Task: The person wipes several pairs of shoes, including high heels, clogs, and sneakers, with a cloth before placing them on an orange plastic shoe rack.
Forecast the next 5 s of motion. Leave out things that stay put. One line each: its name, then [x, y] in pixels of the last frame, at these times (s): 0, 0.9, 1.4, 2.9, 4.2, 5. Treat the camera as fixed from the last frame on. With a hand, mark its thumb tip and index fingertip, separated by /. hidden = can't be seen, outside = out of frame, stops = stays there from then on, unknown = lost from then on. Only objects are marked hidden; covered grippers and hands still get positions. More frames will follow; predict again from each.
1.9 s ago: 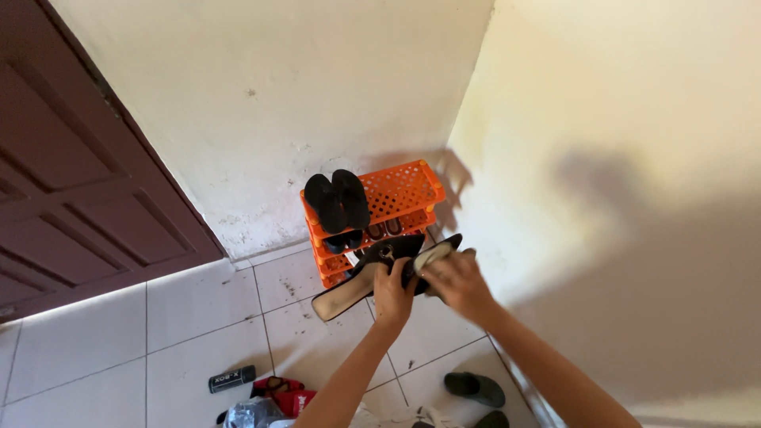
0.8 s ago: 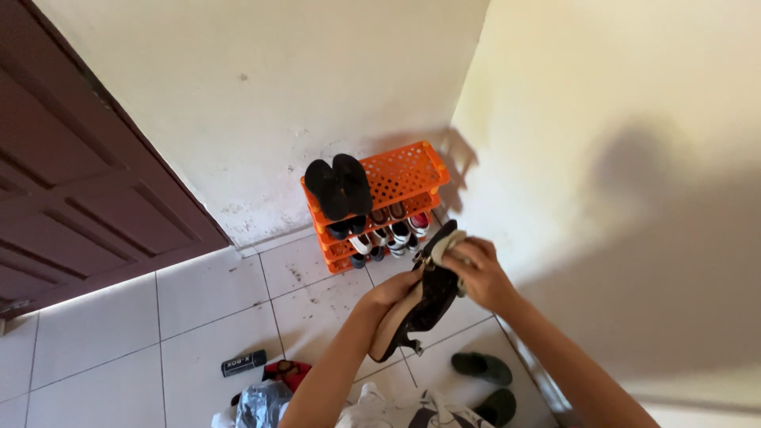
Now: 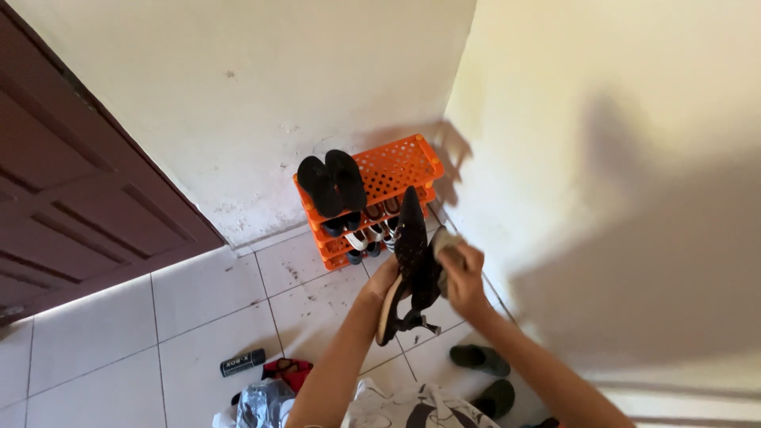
black pointed high-heel mule: [404, 256] [392, 242] [432, 250] [416, 239] [415, 241] [398, 230]
black pointed high-heel mule: [424, 285] [423, 268] [380, 299] [374, 266] [417, 303] [377, 276]
beige wiping cloth: [445, 256] [447, 250] [454, 277] [503, 262] [442, 301] [431, 302]
left hand: [410, 248]/[425, 251] [401, 231]/[418, 235] [420, 236]/[410, 234] [406, 220]/[403, 216] [401, 233]/[401, 231] [405, 256]/[398, 248]
right hand: [451, 267]/[441, 254] [460, 268]/[449, 252] [437, 263]/[453, 249] [495, 237]/[490, 236] [434, 271]/[441, 254] [412, 264]/[410, 269]

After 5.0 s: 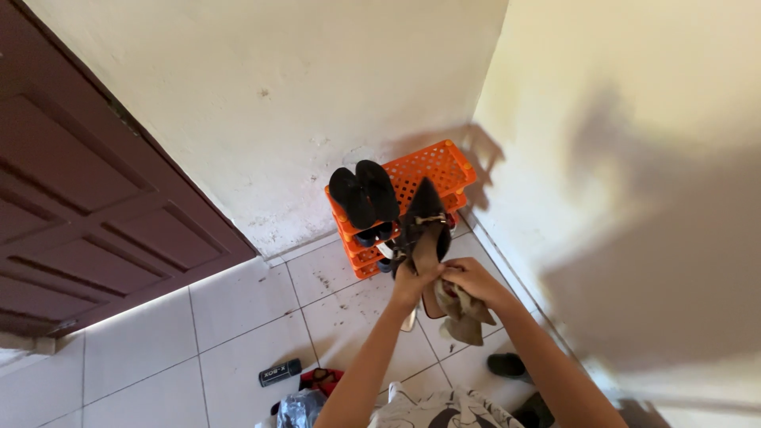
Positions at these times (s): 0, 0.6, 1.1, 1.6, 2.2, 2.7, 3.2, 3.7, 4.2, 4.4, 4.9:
black pointed high-heel mule: [426, 238] [402, 225] [421, 223] [433, 204] [410, 174] [408, 173] [410, 173] [408, 176] [408, 178] [406, 174] [401, 174]
black pointed high-heel mule: [405, 285] [422, 279] [480, 223] [468, 188] [434, 153] [428, 154] [428, 154] [427, 155] [427, 154] [426, 155] [420, 161]
beige wiping cloth: [463, 311] [441, 318] [505, 277] [504, 225] [463, 180] [456, 175] [457, 174] [458, 173] [458, 171] [456, 171] [450, 188]
left hand: [434, 264]/[427, 256] [403, 230]/[410, 232] [422, 232]/[420, 229] [435, 210]/[430, 212] [411, 179]/[404, 183] [411, 175]/[403, 183] [409, 177]/[406, 183] [407, 181]/[406, 186] [407, 183]/[403, 187] [413, 185]/[399, 187] [425, 195]/[399, 188]
right hand: [441, 272]/[440, 277] [427, 282]/[432, 284] [490, 240]/[494, 250] [479, 197]/[484, 206] [444, 163]/[449, 169] [438, 161]/[443, 167] [438, 161]/[442, 167] [436, 162]/[440, 166] [438, 161]/[442, 165] [438, 159]/[443, 165] [433, 175]/[435, 179]

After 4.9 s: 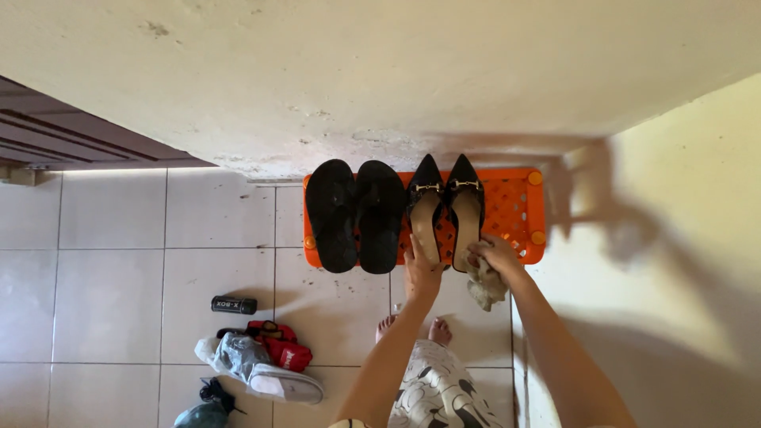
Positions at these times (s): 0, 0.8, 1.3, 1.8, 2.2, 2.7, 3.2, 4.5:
black pointed high-heel mule: [465, 212] [458, 211] [449, 209] stops
beige wiping cloth: [484, 281] [482, 288] [465, 302] [392, 357] [354, 329] [365, 272] [360, 276] [343, 290]
black flip-flop: [332, 215] [332, 215] [332, 215] [332, 215] [332, 215] [327, 203] [300, 212] [337, 212]
black flip-flop: [379, 216] [379, 216] [379, 216] [379, 216] [379, 216] [374, 201] [361, 204] [346, 219]
left hand: [442, 265]/[409, 234] [427, 275]/[398, 243] [351, 304]/[328, 274] [300, 337]/[280, 311] [308, 305]/[296, 285] [331, 247]/[311, 242] [296, 254]/[297, 247] [338, 257]/[331, 246]
right hand: [471, 244]/[472, 246] [474, 249]/[475, 248] [455, 261]/[459, 260] [374, 312]/[381, 305] [344, 286]/[351, 287] [379, 243]/[391, 245] [370, 247]/[380, 239] [350, 258]/[354, 257]

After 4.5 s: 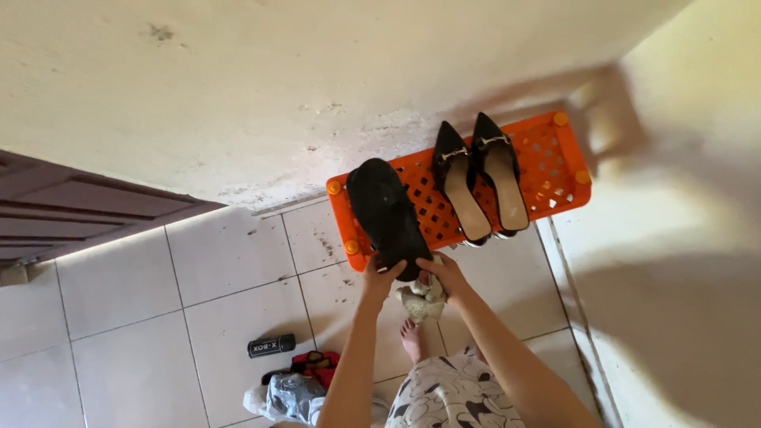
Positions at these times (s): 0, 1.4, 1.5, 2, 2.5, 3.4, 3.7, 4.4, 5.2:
black pointed high-heel mule: [458, 182] [458, 182] [458, 182] [458, 182] [458, 182] [407, 209] [375, 219] [373, 239] [373, 239]
black pointed high-heel mule: [499, 172] [499, 172] [499, 172] [499, 172] [499, 172] [447, 195] [410, 200] [410, 224] [410, 224]
beige wiping cloth: [422, 297] [555, 292] [549, 277] [549, 251] [543, 267] [489, 264] [451, 268] [465, 272] outside
black flip-flop: [388, 218] [535, 248] [536, 244] hidden hidden hidden hidden hidden [506, 245]
black flip-flop: [402, 221] [540, 252] [541, 247] hidden hidden hidden hidden hidden [504, 247]
left hand: [404, 264]/[388, 255] [534, 281]/[520, 258] [534, 274]/[520, 250] [530, 264]/[516, 249] [506, 261]/[484, 250] [429, 251]/[421, 243] [399, 257]/[393, 248] [397, 268]/[377, 262] [602, 418]/[624, 399]
right hand: [421, 261]/[422, 259] [559, 266]/[555, 264] [556, 250]/[552, 250] [559, 224]/[563, 226] [547, 242]/[546, 237] [474, 235]/[473, 217] [437, 239]/[434, 220] [463, 241]/[459, 232] outside

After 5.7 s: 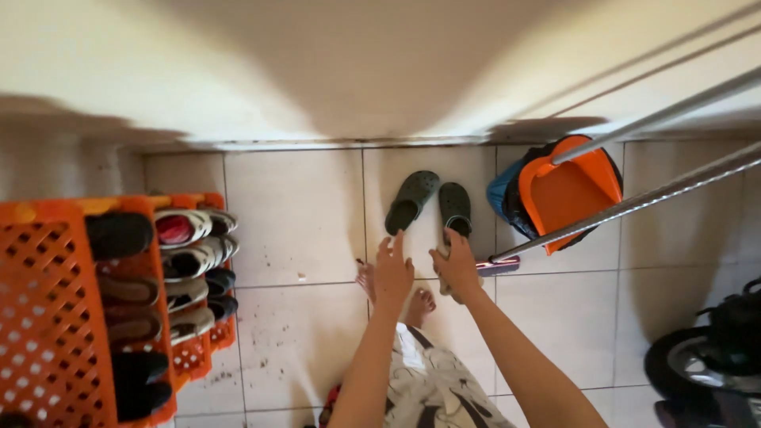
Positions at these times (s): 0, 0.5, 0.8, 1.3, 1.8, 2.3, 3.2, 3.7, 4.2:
beige wiping cloth: [446, 271] [462, 272] [459, 237] [458, 229] [453, 262] [375, 326] [154, 291] [127, 328] outside
dark green clog: [410, 202] [410, 202] [410, 202] [420, 198] [342, 248] [266, 248] [25, 325] [1, 351] outside
dark green clog: [455, 212] [455, 212] [455, 212] [464, 204] [488, 231] [384, 218] [176, 115] [48, 187] outside
left hand: [409, 259]/[399, 230] [442, 251]/[439, 235] [450, 219]/[445, 208] [431, 199]/[425, 202] [331, 256]/[335, 247] [195, 305]/[216, 288] outside outside outside
right hand: [433, 250]/[446, 227] [464, 243]/[471, 237] [469, 216]/[474, 212] [473, 213]/[473, 212] [477, 245]/[466, 246] [418, 248]/[403, 262] [156, 222]/[135, 227] [21, 240]/[36, 262] outside

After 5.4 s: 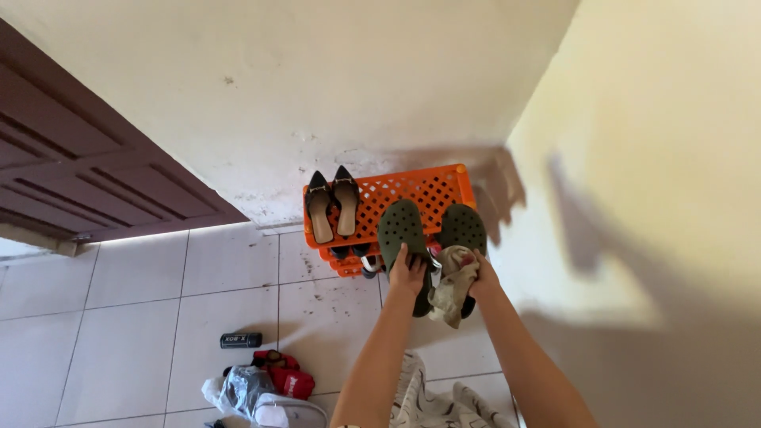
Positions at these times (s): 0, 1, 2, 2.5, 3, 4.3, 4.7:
beige wiping cloth: [453, 283] [411, 213] [413, 213] [381, 197] [328, 281] outside [216, 413]
dark green clog: [404, 250] [385, 190] [386, 190] [379, 176] [379, 176] [379, 176] hidden
dark green clog: [463, 244] [429, 213] [426, 204] [417, 173] [419, 162] [419, 162] hidden
left hand: [405, 246]/[407, 248] [383, 182]/[387, 189] [386, 186]/[392, 197] [376, 201]/[369, 204] [325, 299]/[321, 298] outside outside
right hand: [476, 249]/[468, 253] [425, 188]/[413, 190] [426, 184]/[418, 191] [379, 164]/[374, 178] [316, 276]/[309, 269] outside/[194, 424] [210, 422]/[214, 413]

